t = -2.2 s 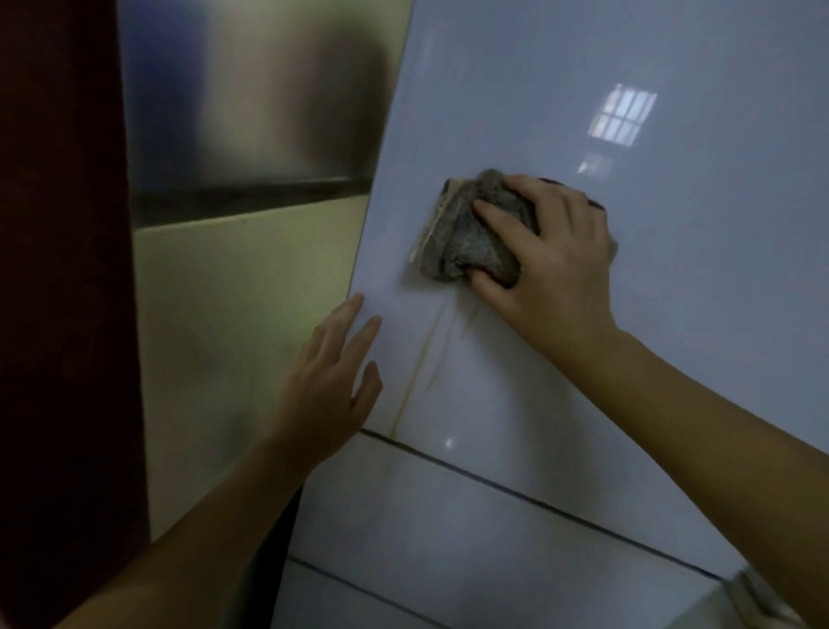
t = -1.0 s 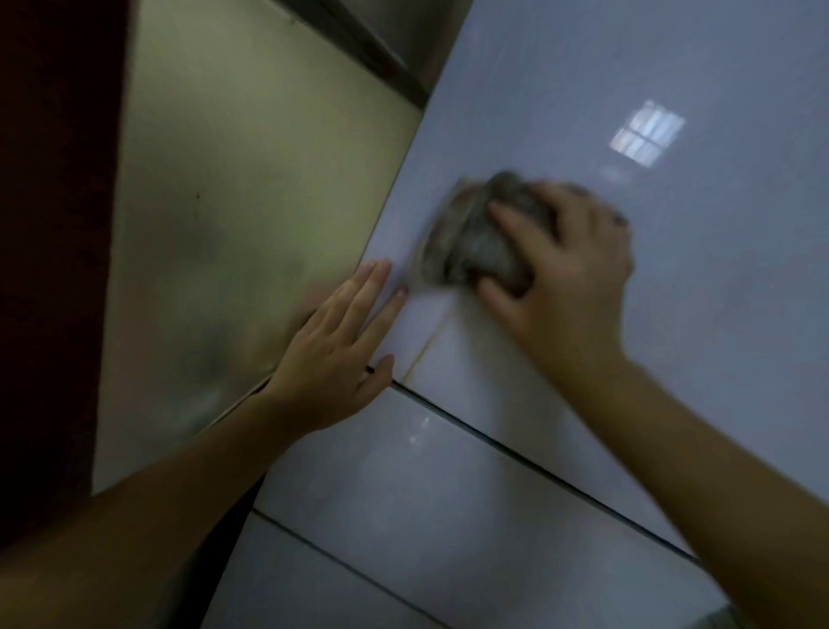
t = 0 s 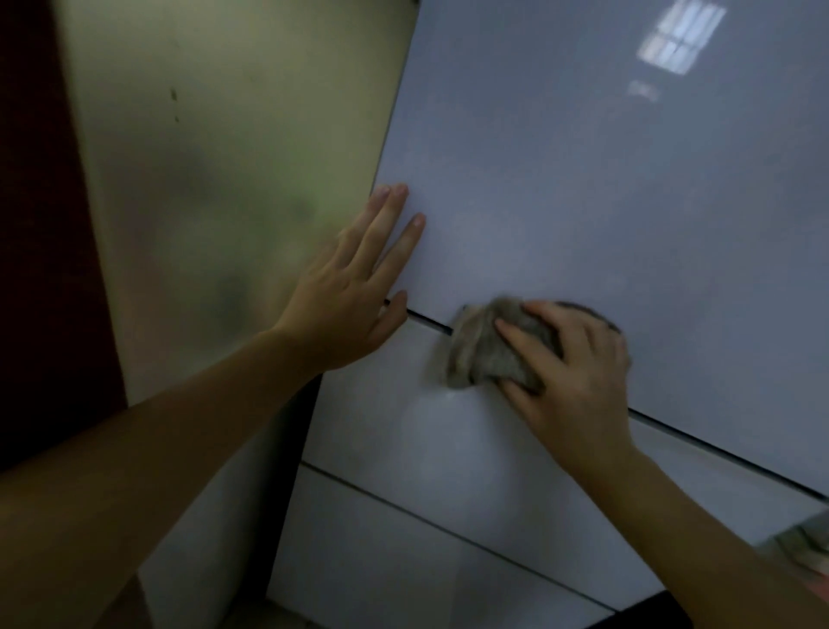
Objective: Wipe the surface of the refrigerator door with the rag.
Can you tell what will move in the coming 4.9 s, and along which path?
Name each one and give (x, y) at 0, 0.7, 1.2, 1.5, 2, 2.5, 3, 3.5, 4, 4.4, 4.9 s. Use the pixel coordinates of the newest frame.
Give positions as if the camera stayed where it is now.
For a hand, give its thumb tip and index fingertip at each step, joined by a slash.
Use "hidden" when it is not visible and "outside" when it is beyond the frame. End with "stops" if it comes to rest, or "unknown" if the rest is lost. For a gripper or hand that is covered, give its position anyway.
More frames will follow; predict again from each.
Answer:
grey rag: (508, 345) (652, 153) (548, 184) (702, 7) outside outside outside outside hidden outside outside
left hand: (401, 280)/(407, 209) (403, 289)/(408, 214) (414, 291)/(410, 218) (476, 197)/(481, 123) (543, 157)/(542, 62) (612, 68)/outside outside outside outside outside outside
right hand: (498, 356)/(506, 316) (639, 180)/(680, 116) (540, 211)/(565, 144) (692, 51)/outside outside outside outside outside unknown

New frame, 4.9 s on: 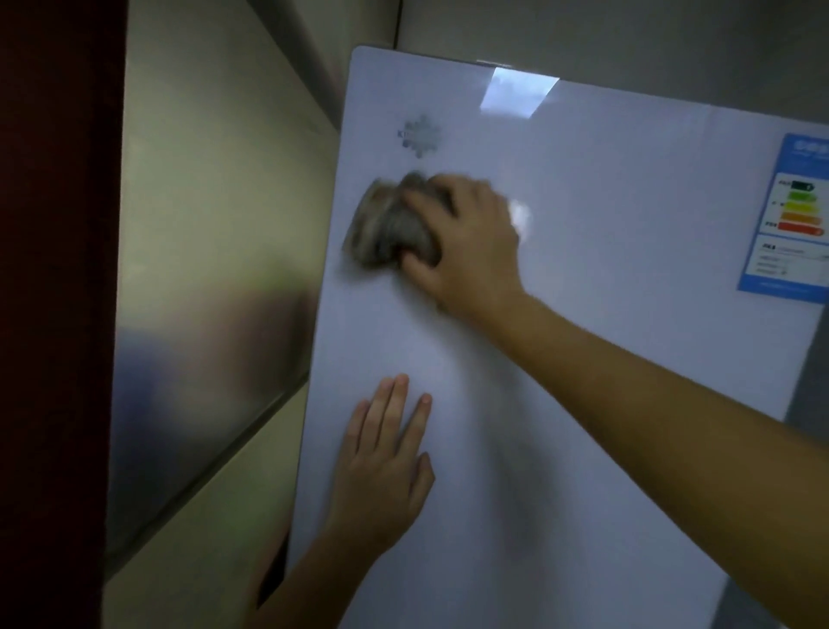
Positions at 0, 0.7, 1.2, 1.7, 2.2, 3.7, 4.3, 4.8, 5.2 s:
grey rag: (399, 224) (429, 107) (562, 114) (514, 147) (669, 179) (601, 236) (534, 277) (680, 439) (642, 428)
left hand: (420, 456)/(416, 396) (399, 362)/(393, 310) (397, 364)/(391, 310) (400, 364)/(390, 311) (407, 366)/(388, 310) (381, 404)/(364, 347) (376, 406)/(366, 346) (385, 407)/(362, 348) (384, 406)/(360, 347)
right hand: (406, 252)/(415, 194) (425, 130)/(454, 77) (558, 133)/(589, 77) (507, 175)/(539, 116) (655, 202)/(701, 147) (585, 257)/(624, 212) (533, 303)/(557, 253) (672, 460)/(688, 409) (634, 441)/(643, 394)

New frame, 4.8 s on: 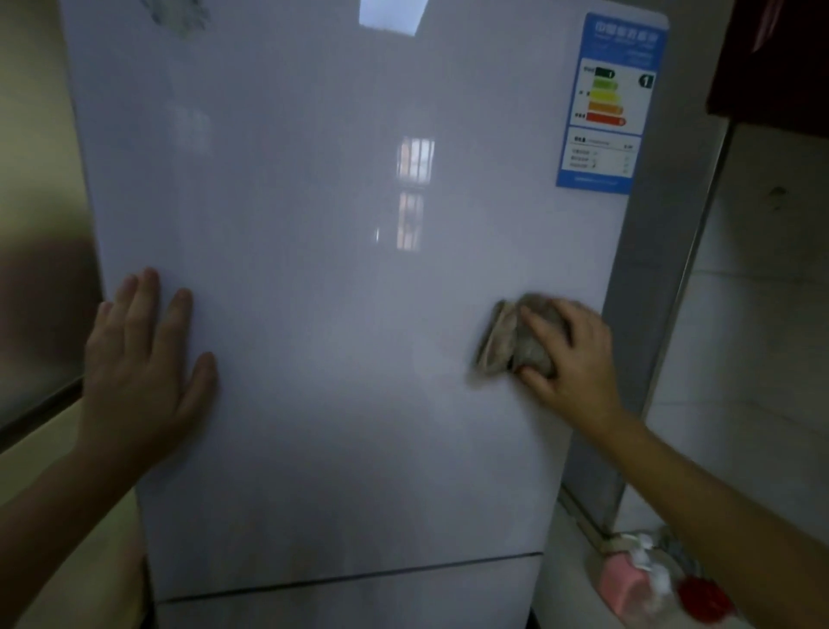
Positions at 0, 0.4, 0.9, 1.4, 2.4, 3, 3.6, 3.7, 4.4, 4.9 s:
grey rag: (522, 337) (486, 333) (320, 448) (272, 210) (124, 308) (246, 454) (181, 506) (162, 531) (155, 581) (223, 528)
left hand: (209, 351)/(174, 290) (209, 350)/(171, 289) (194, 350)/(170, 285) (194, 351)/(173, 288) (184, 500)/(174, 445) (171, 504)/(165, 454) outside/(160, 596) outside/(167, 600) outside/(166, 615) outside/(157, 606)
right hand: (516, 358)/(527, 309) (482, 346)/(485, 300) (321, 442)/(302, 431) (281, 232)/(278, 173) (146, 327)/(132, 270) (250, 461)/(241, 421) (193, 512)/(179, 473) (176, 537)/(159, 499) (167, 590)/(150, 550) (237, 535)/(225, 500)

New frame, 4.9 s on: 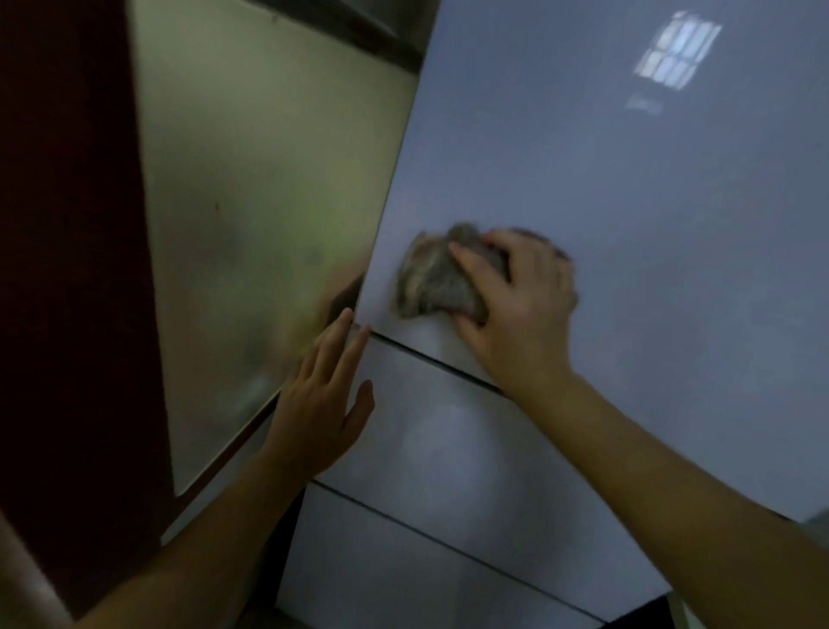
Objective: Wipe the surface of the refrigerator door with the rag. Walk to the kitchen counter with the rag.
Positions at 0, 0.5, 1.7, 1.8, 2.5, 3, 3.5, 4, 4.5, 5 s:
grey rag: (451, 275) (639, 213) (766, 460) outside (747, 467) outside outside hidden hidden hidden
left hand: (369, 378)/(358, 325) (473, 286)/(474, 226) (547, 282)/(552, 209) (552, 283)/(552, 209) (545, 291)/(557, 212) outside/(535, 589) outside outside unknown
right hand: (459, 292)/(466, 244) (633, 234)/(671, 173) (756, 463)/(767, 424) outside (739, 473)/(749, 429) outside outside unknown

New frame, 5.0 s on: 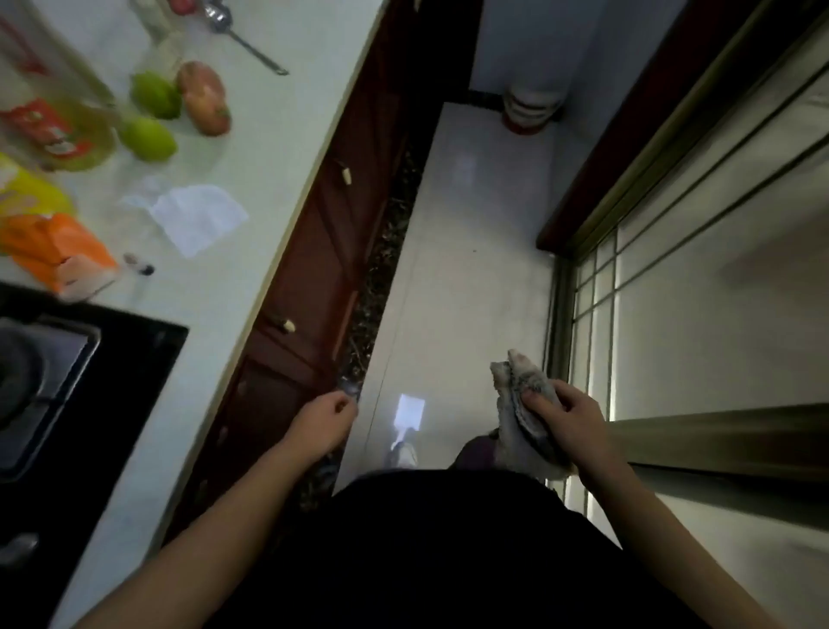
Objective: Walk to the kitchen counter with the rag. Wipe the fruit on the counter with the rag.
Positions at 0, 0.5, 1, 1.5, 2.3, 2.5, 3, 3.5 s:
grey rag: (526, 415) (543, 251) (515, 113) (492, 39) (329, 25) (278, 21) (213, 62) (214, 52)
left hand: (356, 408)/(354, 422) (373, 290)/(373, 303) (378, 198)/(378, 206) (388, 83)/(393, 92) (362, 162)/(372, 168) (342, 167)/(352, 165) (344, 169)/(354, 178) (345, 162)/(353, 160)
right hand: (523, 395)/(524, 399) (538, 235)/(540, 233) (509, 98)/(510, 99) (485, 30)/(489, 35) (318, 18)/(315, 21) (269, 13)/(262, 17) (212, 58)/(198, 61) (232, 43)/(203, 37)

